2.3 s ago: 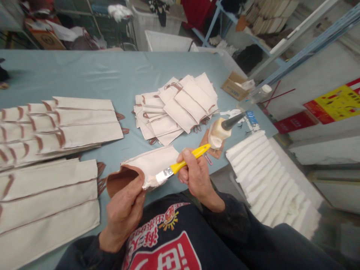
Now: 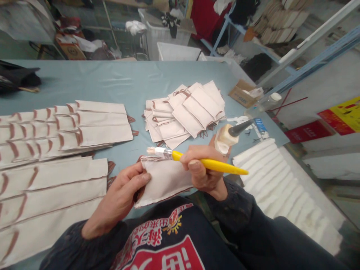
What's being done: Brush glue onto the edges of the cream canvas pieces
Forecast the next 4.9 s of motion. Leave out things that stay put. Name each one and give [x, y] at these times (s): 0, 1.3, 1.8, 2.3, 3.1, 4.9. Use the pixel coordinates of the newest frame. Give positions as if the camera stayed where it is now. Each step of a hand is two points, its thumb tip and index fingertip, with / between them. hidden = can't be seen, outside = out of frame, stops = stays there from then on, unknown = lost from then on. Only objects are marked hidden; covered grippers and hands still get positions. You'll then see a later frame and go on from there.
yellow-handled glue brush: [192, 160] [186, 186] [183, 182] [181, 177] [184, 190] [184, 155]
cream canvas piece with brown trim: hidden [146, 162] [157, 161] [155, 159] [151, 163] [109, 129]
right hand: [186, 164]/[174, 169] [180, 183]/[173, 189] unknown

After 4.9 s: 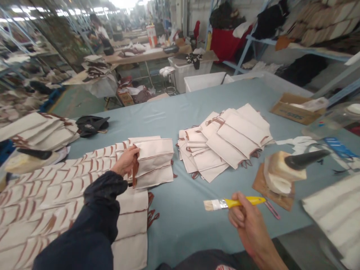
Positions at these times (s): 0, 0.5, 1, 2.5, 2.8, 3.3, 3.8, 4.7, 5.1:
yellow-handled glue brush: [234, 202] [230, 194] [250, 199] [319, 229] [314, 232] [315, 231] [299, 202] [247, 233] [272, 260]
cream canvas piece with brown trim: [153, 162] [152, 157] [151, 152] stops
cream canvas piece with brown trim: [237, 138] [237, 138] [237, 138] [206, 160] [200, 183] [195, 185] [208, 195] [216, 234] [214, 225]
right hand: [236, 191]/[231, 198] [232, 181]/[227, 192] [261, 188]/[246, 197] [338, 223]/[312, 226] [325, 223]/[307, 228] [336, 227]/[309, 227] [306, 196]/[287, 197] [249, 243]/[233, 230] [285, 246]/[262, 251]

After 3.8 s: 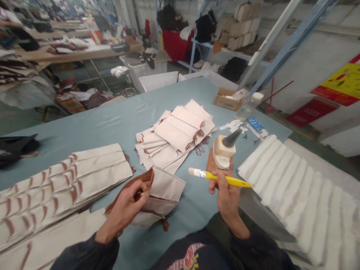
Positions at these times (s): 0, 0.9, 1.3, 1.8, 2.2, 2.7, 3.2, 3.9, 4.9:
yellow-handled glue brush: [217, 178] [166, 224] [176, 241] [176, 232] [177, 226] [186, 233] [172, 251] [182, 238] [163, 232]
cream canvas piece with brown trim: [155, 197] [143, 242] [152, 230] [144, 225] [146, 223] [146, 225] [145, 227] [147, 247] outside
left hand: [146, 192]/[142, 198] [151, 250]/[164, 237] [144, 255]/[151, 268] [141, 251]/[146, 269] [142, 251]/[149, 264] [142, 253]/[149, 264] [144, 250]/[148, 268] [137, 238]/[148, 223] [142, 253]/[153, 239]
right hand: [219, 172]/[213, 176] [165, 233]/[157, 226] [178, 226]/[175, 235] unknown

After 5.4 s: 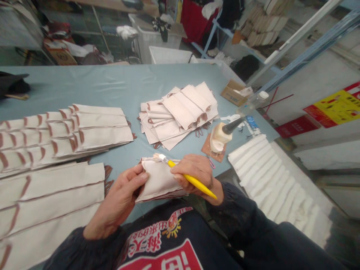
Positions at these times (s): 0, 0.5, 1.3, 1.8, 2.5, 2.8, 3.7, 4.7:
yellow-handled glue brush: [182, 175] [163, 191] [191, 137] [203, 174] [188, 216] [194, 189] [201, 189] [202, 160]
cream canvas piece with brown trim: [160, 181] [169, 171] [167, 171] [158, 184] [152, 177] [156, 181] [165, 198] [155, 179]
left hand: [156, 176]/[161, 165] [158, 176]/[161, 164] [148, 184]/[154, 179] [153, 194]/[156, 198] [153, 199]/[155, 205] [152, 191]/[155, 193] [158, 197]/[161, 187] [155, 187]/[156, 179]
right hand: [177, 180]/[172, 179] [152, 191]/[153, 189] [189, 132]/[181, 137] [199, 166]/[187, 171] [182, 213]/[172, 215] [194, 184]/[179, 187] [188, 187]/[176, 188] [208, 153]/[193, 160]

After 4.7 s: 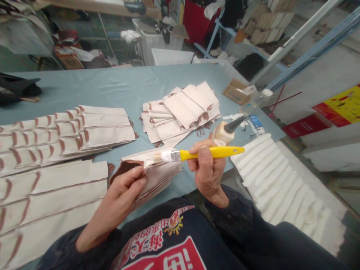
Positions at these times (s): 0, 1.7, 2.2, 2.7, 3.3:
yellow-handled glue brush: [196, 154] [229, 145] [237, 152] [225, 155] [183, 157]
cream canvas piece with brown trim: [153, 174] hidden hidden [162, 174] [163, 173]
right hand: [202, 146]/[188, 155] [227, 142]/[227, 143] [234, 146]/[235, 148] [224, 154]/[224, 154] [187, 147]/[184, 154]

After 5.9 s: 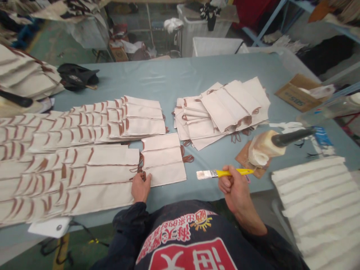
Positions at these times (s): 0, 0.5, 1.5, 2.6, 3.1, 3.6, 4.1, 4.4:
yellow-handled glue brush: [225, 173] [227, 173] [240, 195] hidden [226, 195] [268, 201] [244, 206] [239, 208]
cream canvas piece with brown trim: [163, 159] [168, 166] [193, 202] [188, 210] [198, 209] [179, 179] [185, 179] [183, 178]
right hand: [228, 165]/[223, 170] [233, 165]/[226, 171] [256, 182]/[232, 192] unknown

